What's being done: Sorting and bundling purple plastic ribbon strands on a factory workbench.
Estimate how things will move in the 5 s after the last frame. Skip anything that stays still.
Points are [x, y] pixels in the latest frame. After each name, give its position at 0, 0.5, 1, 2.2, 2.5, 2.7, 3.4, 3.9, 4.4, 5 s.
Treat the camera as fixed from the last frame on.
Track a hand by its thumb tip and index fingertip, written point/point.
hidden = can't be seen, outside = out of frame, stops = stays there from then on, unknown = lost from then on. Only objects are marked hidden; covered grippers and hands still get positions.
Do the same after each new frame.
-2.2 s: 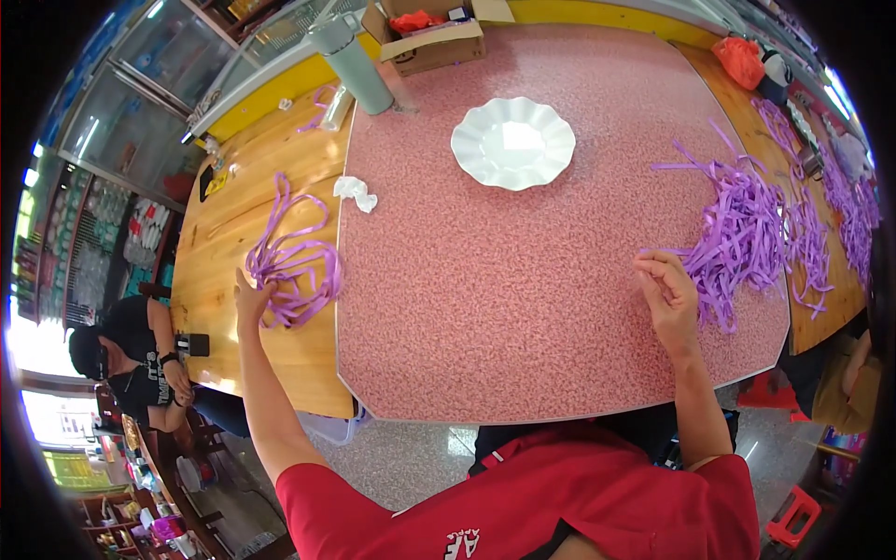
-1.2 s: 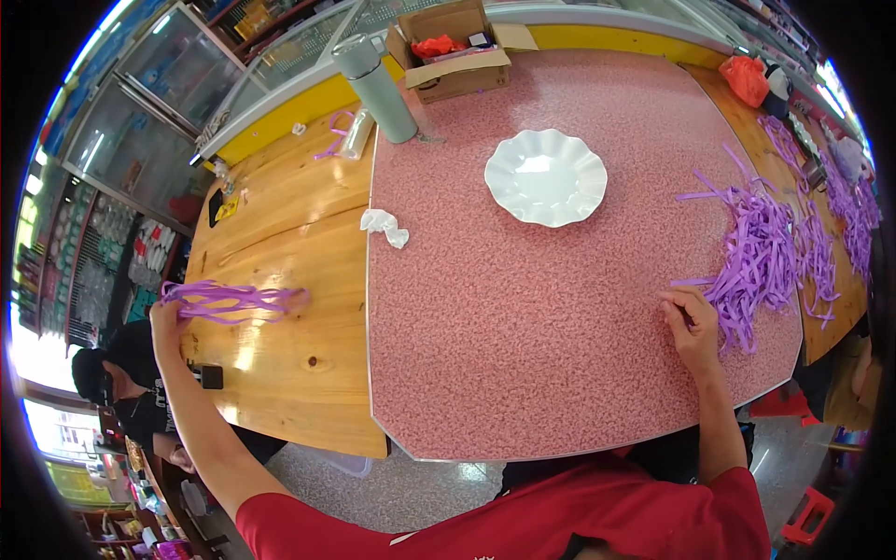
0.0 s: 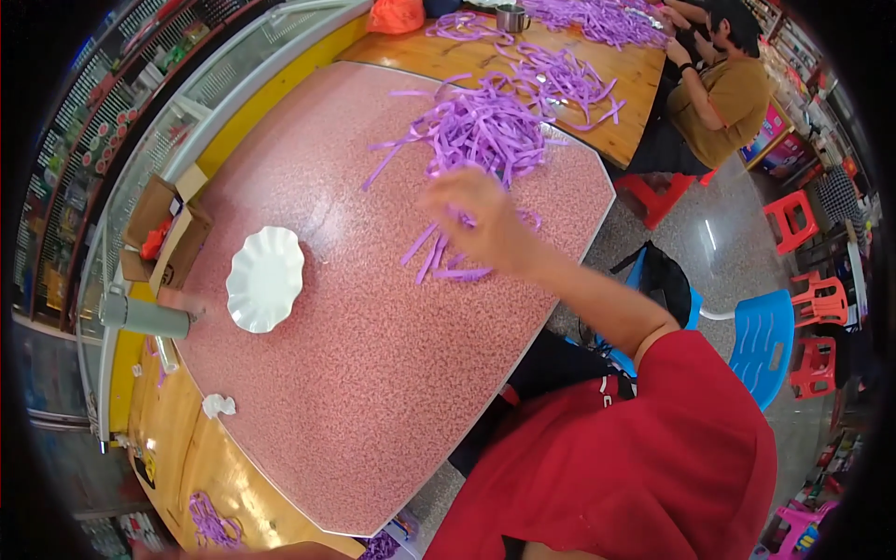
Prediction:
single purple ribbon strand: hidden hidden [432, 132] [394, 296] [390, 279] [390, 274] [382, 295] [395, 309] [402, 325] [410, 323]
right hand: [438, 212]/[433, 201] [454, 160]/[459, 153] [422, 114]/[436, 129] [383, 308]/[377, 300] [367, 285]/[368, 278] [370, 281]/[372, 276] [376, 304]/[376, 297] [387, 322]/[384, 313] [396, 342]/[392, 332] [405, 347]/[402, 339]

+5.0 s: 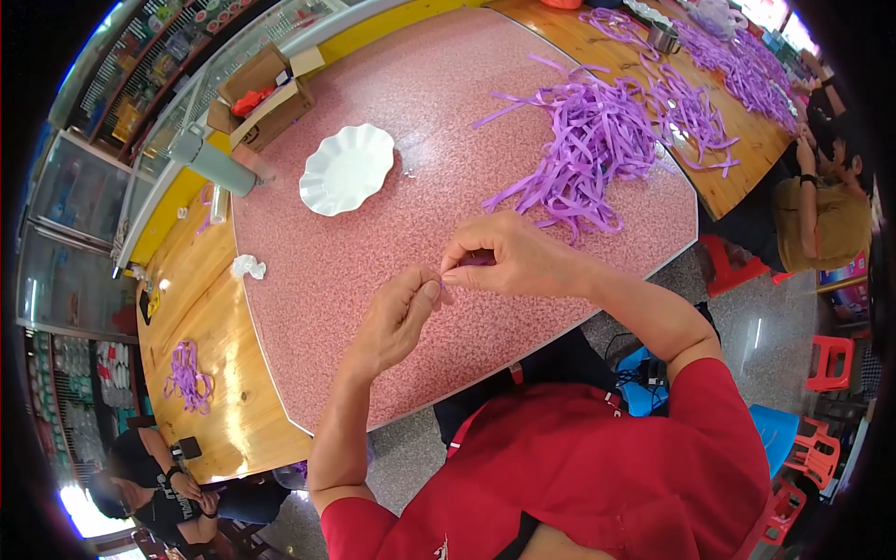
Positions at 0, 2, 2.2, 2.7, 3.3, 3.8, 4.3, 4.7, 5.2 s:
single purple ribbon strand: [469, 260] [436, 281] [435, 271] [448, 265] [438, 267] [447, 274] [449, 268] [456, 267] [455, 258]
left hand: [438, 284]/[440, 290] [423, 321]/[420, 315] [410, 301]/[411, 296] [443, 290]/[446, 280] [439, 285]/[435, 280] [433, 276]/[438, 272] [442, 275]/[446, 271] [447, 272]/[446, 274] [457, 266]/[443, 263]
right hand: [456, 280]/[456, 272] [465, 279]/[462, 269] [456, 272]/[455, 267] [450, 266]/[453, 277] [447, 262]/[443, 269] [457, 278]/[459, 270] [461, 276]/[464, 268] [459, 274]/[463, 269] [465, 255]/[463, 265]

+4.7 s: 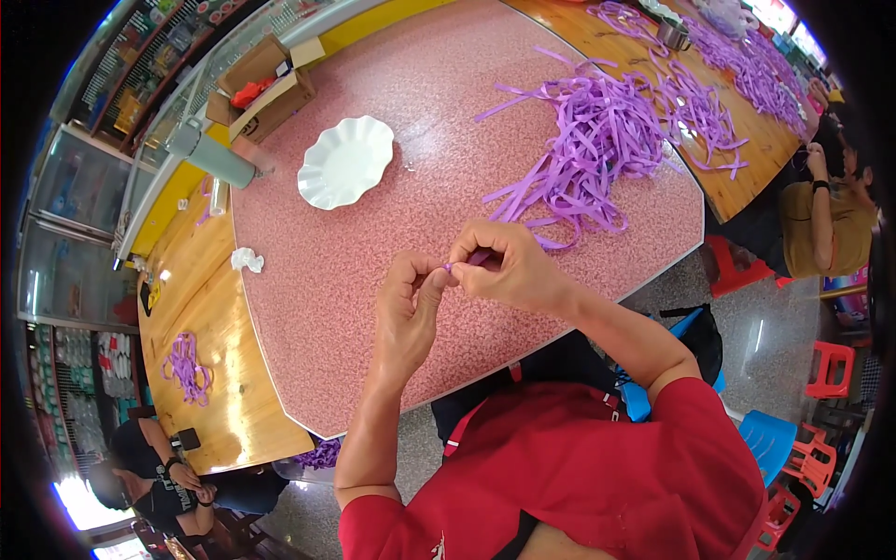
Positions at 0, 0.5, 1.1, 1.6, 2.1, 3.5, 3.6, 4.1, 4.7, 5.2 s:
single purple ribbon strand: [452, 266] [450, 258] [453, 249] [461, 261] [463, 263] [474, 291] [507, 266] [498, 279] [538, 232] [520, 254]
left hand: [443, 271]/[442, 272] [453, 265]/[439, 263] [450, 267]/[446, 255] [449, 273]/[446, 261] [455, 271]/[452, 265] [465, 304]/[465, 281] [448, 337]/[443, 331] [467, 346]/[463, 298] [402, 303]/[407, 302] [392, 312]/[393, 314]
right hand: [456, 274]/[460, 269] [461, 255]/[459, 265] [462, 251]/[461, 256] [470, 267]/[465, 261] [478, 270]/[472, 260] [480, 299]/[484, 294] [469, 337]/[480, 329] [446, 357]/[445, 349] [712, 138]/[697, 141] [636, 149]/[635, 134]

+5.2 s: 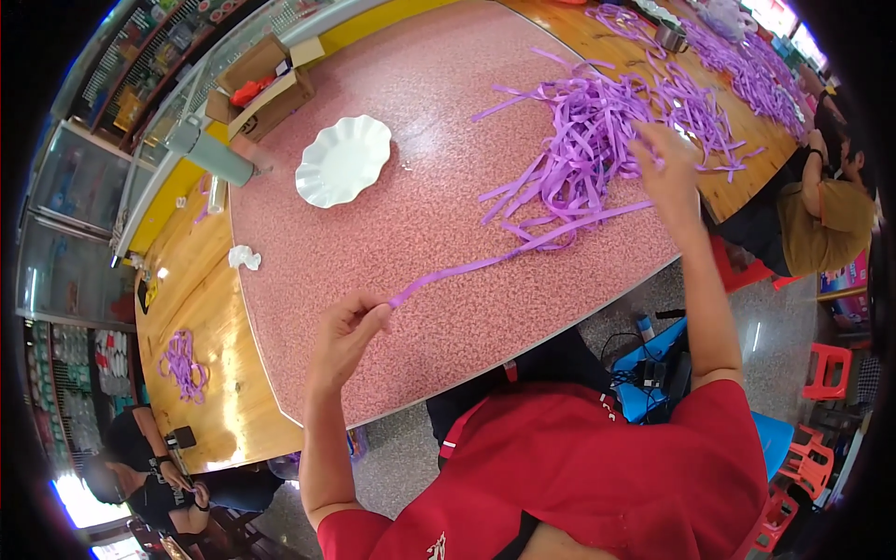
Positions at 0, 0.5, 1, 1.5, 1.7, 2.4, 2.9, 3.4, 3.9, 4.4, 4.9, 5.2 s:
single purple ribbon strand: [515, 252] [465, 295] [447, 296] [462, 288] [465, 289] [438, 289] [440, 264] [440, 272] [436, 287] [443, 276] stops
left hand: [387, 309]/[389, 311] [417, 308]/[421, 304] [411, 304]/[423, 303] [430, 304]/[428, 287] [433, 306]/[428, 292] [390, 315]/[397, 316] [442, 286]/[437, 280] [437, 291]/[431, 287] [429, 290]/[430, 281] [432, 289]/[420, 282] [443, 290]/[436, 285] [439, 284]/[432, 275]
right hand: [632, 149]/[632, 134] [437, 310]/[425, 297] [442, 307]/[432, 296] [448, 300]/[444, 290] [452, 303]/[444, 292] [456, 285]/[454, 281] [448, 273]/[449, 275] [445, 271]/[445, 280] [444, 292]/[446, 285] [450, 280]/[450, 284] [455, 287]/[454, 289] [458, 274]/[451, 285]

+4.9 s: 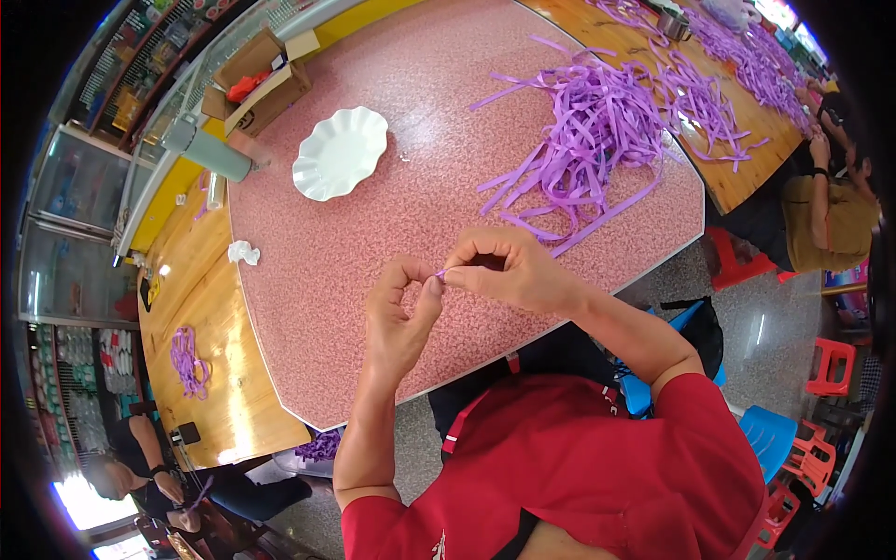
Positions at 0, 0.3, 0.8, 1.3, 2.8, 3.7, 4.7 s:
single purple ribbon strand: [441, 274] [443, 272] [445, 273] [468, 267] [462, 279] [469, 283] [511, 276]
left hand: [441, 283]/[434, 278] [438, 277]/[430, 268] [436, 283]/[437, 271] [446, 281]/[441, 272] [456, 285]/[456, 281] [460, 292]/[456, 280] [344, 326]/[335, 313]
right hand: [453, 280]/[453, 282] [456, 267]/[450, 278] [454, 276]/[454, 270] [470, 277]/[461, 264] [476, 282]/[464, 271] [482, 283]/[479, 277] [530, 268]/[525, 254]

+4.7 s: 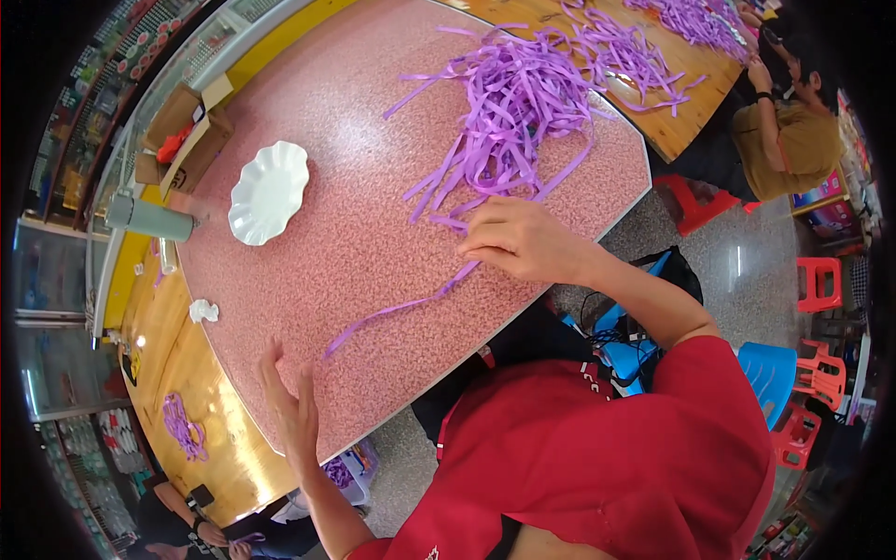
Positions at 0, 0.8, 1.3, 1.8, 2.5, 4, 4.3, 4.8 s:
single purple ribbon strand: [455, 279] [439, 325] [429, 321] [418, 306] [401, 271] [437, 237] [448, 276] [443, 287]
left hand: [307, 363]/[297, 351] [406, 355]/[404, 336] [426, 327]/[425, 303] [270, 360]/[286, 365] [216, 357]/[225, 357] [265, 308]/[272, 283] [262, 311]/[274, 283] [420, 295]/[421, 285]
right hand: [472, 266]/[464, 253] [459, 323]/[454, 311] [439, 324]/[435, 316] [461, 295]/[459, 289] [563, 193]/[556, 188] [663, 158]/[649, 140] [666, 148]/[659, 129] [420, 302]/[400, 285]

